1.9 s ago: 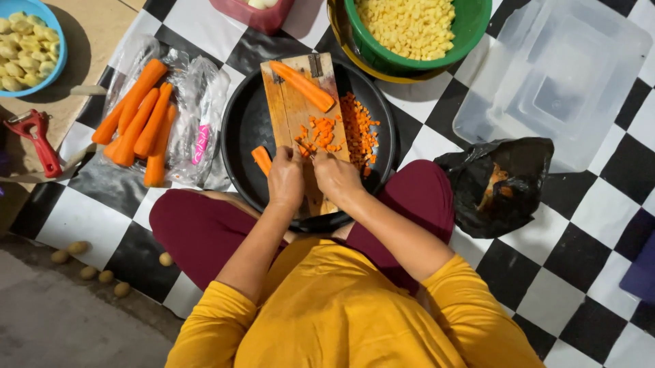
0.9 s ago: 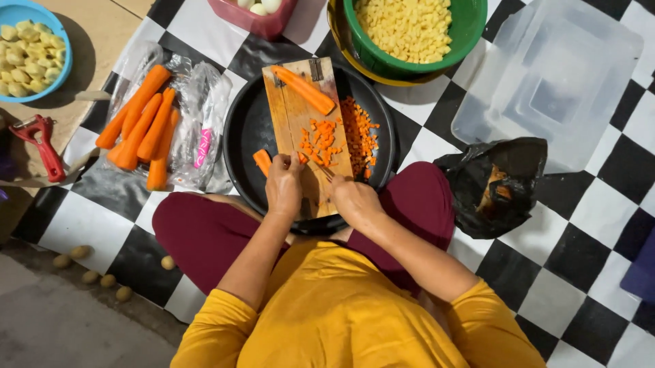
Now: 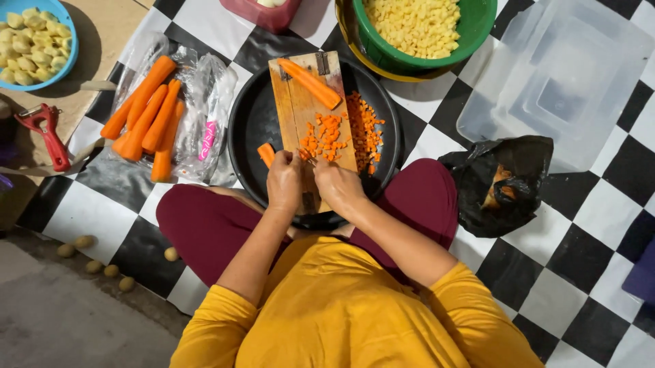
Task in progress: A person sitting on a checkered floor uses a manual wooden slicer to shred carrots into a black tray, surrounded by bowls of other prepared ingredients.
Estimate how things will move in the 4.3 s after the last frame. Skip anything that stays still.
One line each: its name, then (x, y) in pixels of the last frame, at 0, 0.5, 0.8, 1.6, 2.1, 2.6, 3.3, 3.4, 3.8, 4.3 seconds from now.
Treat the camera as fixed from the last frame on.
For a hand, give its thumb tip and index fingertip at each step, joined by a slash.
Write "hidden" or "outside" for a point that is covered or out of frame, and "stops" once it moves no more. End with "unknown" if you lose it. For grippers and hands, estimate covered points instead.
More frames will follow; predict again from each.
small knife with pink handle: (312, 162) (318, 172) (313, 168) (322, 181) (315, 179) (311, 176) (312, 176) (325, 181) (312, 174) (316, 176)
left hand: (303, 154)/(298, 161) (306, 163)/(297, 168) (295, 158)/(292, 166) (288, 163)/(289, 170) (291, 162)/(290, 168) (299, 168)/(296, 171) stops
right hand: (318, 170)/(322, 170) (326, 187)/(329, 186) (321, 179)/(321, 174) (334, 198)/(339, 195) (328, 191)/(330, 194) (316, 183)/(322, 187) (320, 189)/(326, 191) (336, 195)/(341, 198) (325, 189)/(328, 192) (325, 189)/(329, 188)

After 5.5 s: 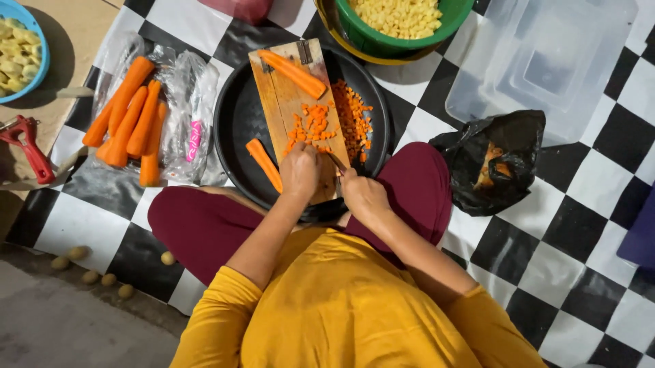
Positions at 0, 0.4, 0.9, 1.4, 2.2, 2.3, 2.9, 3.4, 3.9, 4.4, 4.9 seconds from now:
small knife with pink handle: (337, 164) (334, 167) (357, 163) (357, 174) (335, 175) (331, 167) (333, 109) (302, 106) (294, 100) (331, 167) (293, 107)
thick peeled carrot piece: (294, 74) (294, 74) (294, 74) (294, 74) (275, 82) (272, 83) (283, 123) (288, 111) (286, 108) (299, 122) (290, 106)
left hand: (315, 154)/(312, 159) (316, 156)/(310, 158) (306, 156)/(272, 130) (355, 113)/(329, 87) (299, 82)/(303, 72) (291, 81)/(291, 75) (275, 116)/(266, 107) (286, 116)/(271, 93) (291, 120)/(278, 97) (286, 116)/(275, 94) (291, 116)/(278, 96)
right hand: (342, 181)/(351, 184) (338, 181)/(349, 183) (348, 166)/(354, 170) (356, 168)/(351, 180) (331, 165)/(325, 174) (322, 157)/(318, 164) (346, 78)/(338, 76) (298, 113)/(306, 116) (302, 108)/(300, 116) (339, 178)/(339, 184) (295, 116)/(301, 124)

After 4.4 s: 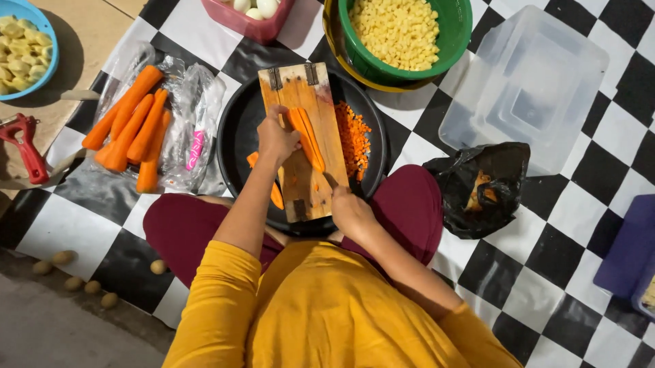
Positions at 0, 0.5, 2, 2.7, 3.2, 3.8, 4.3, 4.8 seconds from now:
small knife with pink handle: (333, 184) (304, 124) (302, 125) (313, 163) (346, 188) (335, 138) (322, 130) (325, 134)
thick peeled carrot piece: (307, 139) (300, 124) (299, 125) (307, 135) (313, 145) (316, 134) stops
left hand: (294, 134)/(286, 113) (299, 134)/(288, 115) (291, 127)/(288, 125) (289, 126)/(289, 126) (319, 133)/(297, 128) (308, 138)/(304, 129) (310, 127)/(305, 136) (317, 138)/(305, 136)
right hand: (339, 195)/(338, 201) (306, 131)/(309, 141) (306, 126)/(309, 141) (321, 153)/(314, 174) (348, 204)/(354, 207) (337, 156)/(341, 155) (325, 143)/(328, 146) (331, 152)/(335, 151)

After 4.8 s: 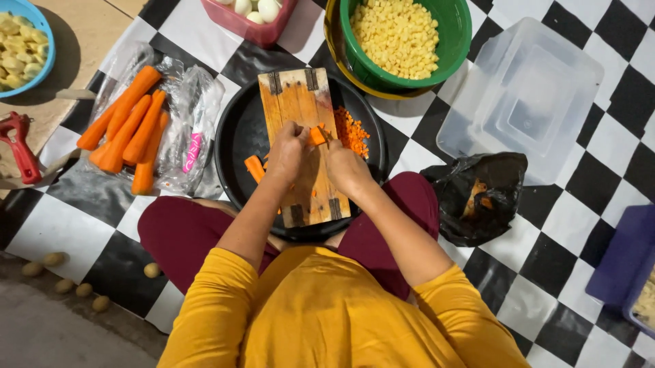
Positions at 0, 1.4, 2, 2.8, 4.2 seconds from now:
small knife with pink handle: (325, 137) (315, 135) (312, 135) (321, 159) (306, 149)
thick peeled carrot piece: (314, 137) (309, 138) (306, 138) (304, 139) (297, 144)
left hand: (317, 141)/(305, 139) (303, 130)/(299, 142) (300, 131)/(298, 142) (300, 133)/(292, 141) (297, 152)/(294, 144)
right hand: (331, 155)/(334, 154) (325, 137)/(324, 149) (318, 151)/(320, 152) (328, 172)/(331, 174) (312, 162)/(313, 166)

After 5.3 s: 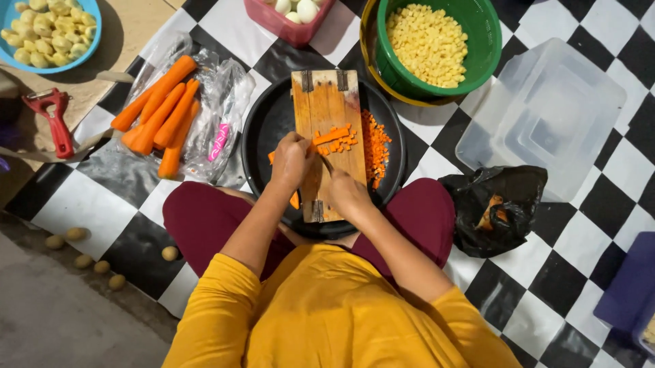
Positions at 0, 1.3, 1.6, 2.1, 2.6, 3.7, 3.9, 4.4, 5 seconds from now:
small knife with pink handle: (327, 165) (327, 151) (329, 156) (323, 149) (322, 153) (323, 167) (317, 161) (318, 163) (375, 186)
left hand: (313, 152)/(309, 149) (315, 143)/(311, 153) (313, 142)/(310, 151) (311, 143)/(306, 152) (312, 144)/(307, 151) (302, 153)/(300, 161) (301, 156)/(301, 162) (299, 159)/(302, 159) (333, 155)/(305, 125)
right hand: (333, 179)/(336, 181) (335, 164)/(334, 167) (337, 171)/(338, 174) (334, 164)/(333, 168) (327, 173)/(332, 173) (335, 182)/(335, 183) (329, 178)/(327, 178) (329, 181)/(327, 183) (377, 185)/(371, 194)

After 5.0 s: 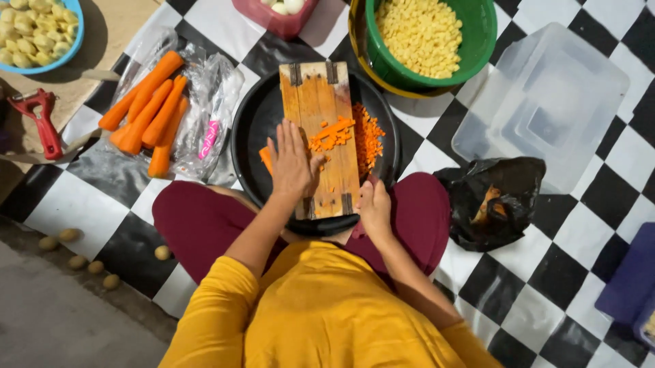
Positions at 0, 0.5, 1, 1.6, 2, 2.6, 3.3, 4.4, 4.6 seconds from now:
small knife with pink handle: (366, 184) (381, 197) (386, 188) (361, 175) (342, 158) (325, 115) (336, 146) (326, 115) (328, 121)
long peeled carrot slice: (267, 160) (267, 160) (267, 160) (271, 166) (320, 135) (318, 122) (329, 132) (317, 112) (318, 113)
left hand: (323, 154)/(295, 124) (373, 134)/(354, 107) (281, 125)/(278, 109) (273, 157)/(254, 146) (313, 126)/(304, 122) (319, 127)/(317, 119) (324, 135)/(322, 127) (318, 127)/(320, 119) (318, 126)/(321, 118)
right hand: (369, 183)/(363, 192) (381, 190)/(371, 194) (381, 183)/(371, 189) (377, 146)/(367, 152) (339, 149)/(335, 156) (330, 129)/(328, 130) (342, 160)/(338, 164) (328, 128)/(328, 133) (330, 125)/(326, 131)

